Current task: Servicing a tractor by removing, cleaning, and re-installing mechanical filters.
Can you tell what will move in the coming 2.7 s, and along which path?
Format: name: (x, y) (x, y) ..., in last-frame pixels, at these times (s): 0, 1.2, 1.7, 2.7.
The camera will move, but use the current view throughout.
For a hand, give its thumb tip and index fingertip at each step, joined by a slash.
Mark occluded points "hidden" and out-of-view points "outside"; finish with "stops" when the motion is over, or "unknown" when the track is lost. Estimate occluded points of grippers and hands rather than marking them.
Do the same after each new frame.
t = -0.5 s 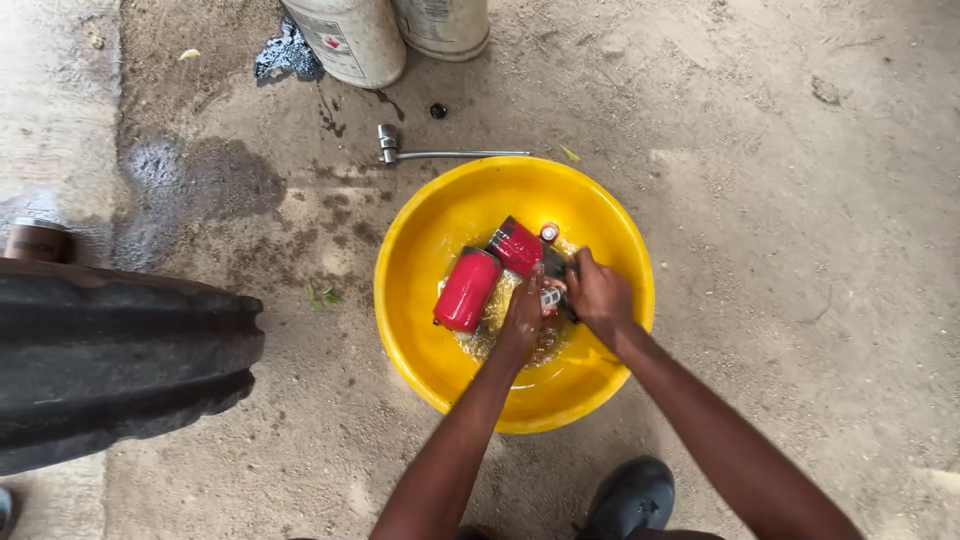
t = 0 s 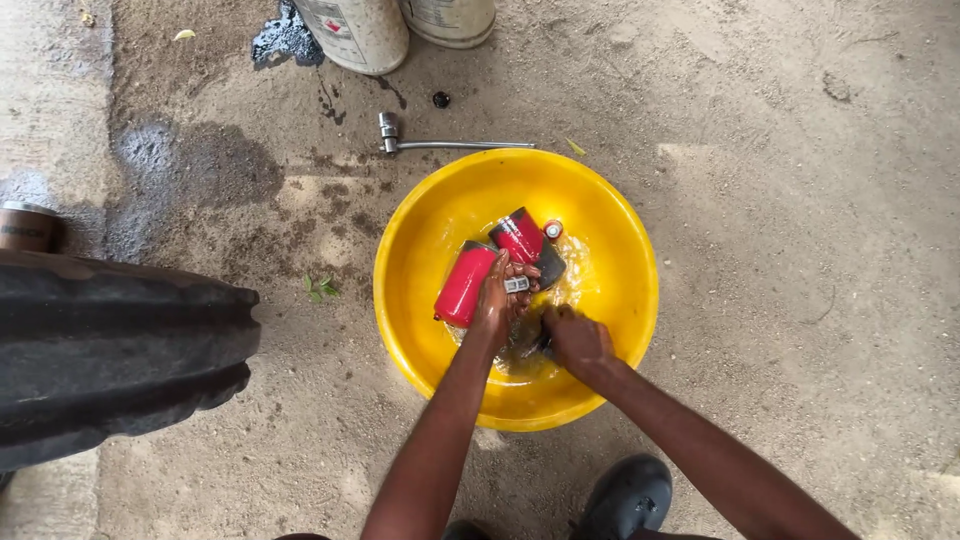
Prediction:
small grey metal filter part: (518, 283) (533, 296) (556, 300) hidden
black scrubbing cloth: (546, 333) (541, 269) (570, 247) (568, 344)
red filter with dark grey end: (526, 246) (526, 246) (526, 246) (535, 266)
left hand: (503, 250)/(533, 274) (512, 252)/(539, 273) (533, 252)/(564, 278) (536, 312)/(538, 308)
right hand: (558, 341)/(548, 315) (550, 281)/(535, 256) (567, 267)/(570, 262) (551, 305)/(576, 258)

